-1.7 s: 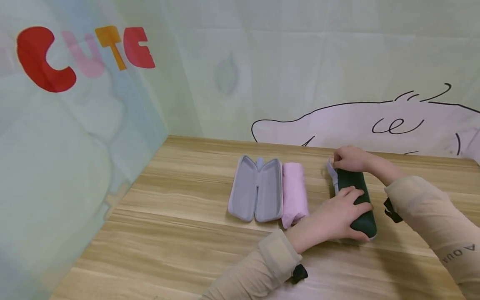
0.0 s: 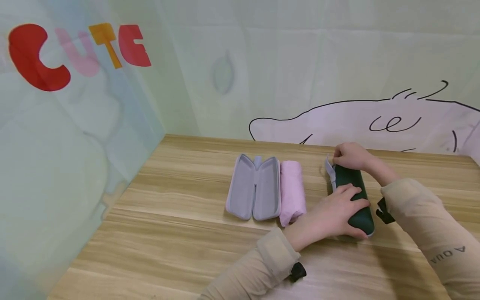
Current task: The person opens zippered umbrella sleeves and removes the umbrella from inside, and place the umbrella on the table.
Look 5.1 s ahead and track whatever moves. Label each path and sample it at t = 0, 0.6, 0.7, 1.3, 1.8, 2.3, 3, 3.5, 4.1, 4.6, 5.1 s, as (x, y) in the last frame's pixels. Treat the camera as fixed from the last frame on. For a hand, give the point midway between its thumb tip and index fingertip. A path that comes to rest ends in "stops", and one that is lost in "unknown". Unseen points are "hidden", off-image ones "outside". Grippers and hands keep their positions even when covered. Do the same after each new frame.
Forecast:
right hand: (323, 161) (324, 162) (324, 162) (327, 161) (331, 160) (334, 160) (333, 161) (331, 161) (330, 162) (334, 161) (337, 163)

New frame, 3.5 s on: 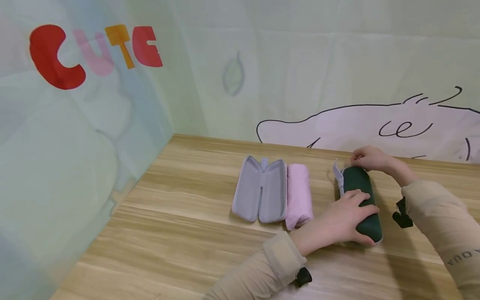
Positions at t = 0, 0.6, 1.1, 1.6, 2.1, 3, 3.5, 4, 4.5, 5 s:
right hand: (339, 164) (338, 166) (342, 165) (345, 167) (352, 171) (356, 173) stops

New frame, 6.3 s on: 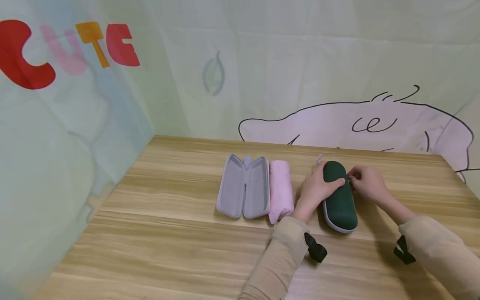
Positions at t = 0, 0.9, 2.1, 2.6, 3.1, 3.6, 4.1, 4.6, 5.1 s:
left hand: (325, 168) (337, 178) unknown

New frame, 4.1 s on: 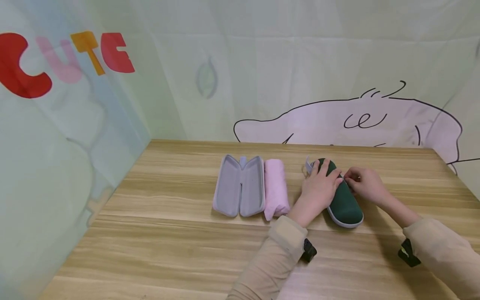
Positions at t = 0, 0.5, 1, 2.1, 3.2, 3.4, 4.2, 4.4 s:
right hand: (334, 180) (335, 181) (333, 180) (335, 182) (337, 184) (337, 185) stops

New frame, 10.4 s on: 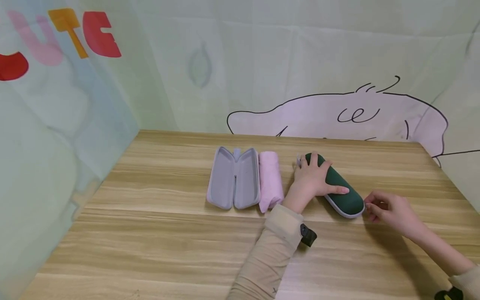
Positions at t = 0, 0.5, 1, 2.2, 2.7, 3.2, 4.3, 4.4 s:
right hand: (353, 205) (353, 206) (354, 207) (356, 211) (356, 213) (353, 218) (351, 221) (351, 221)

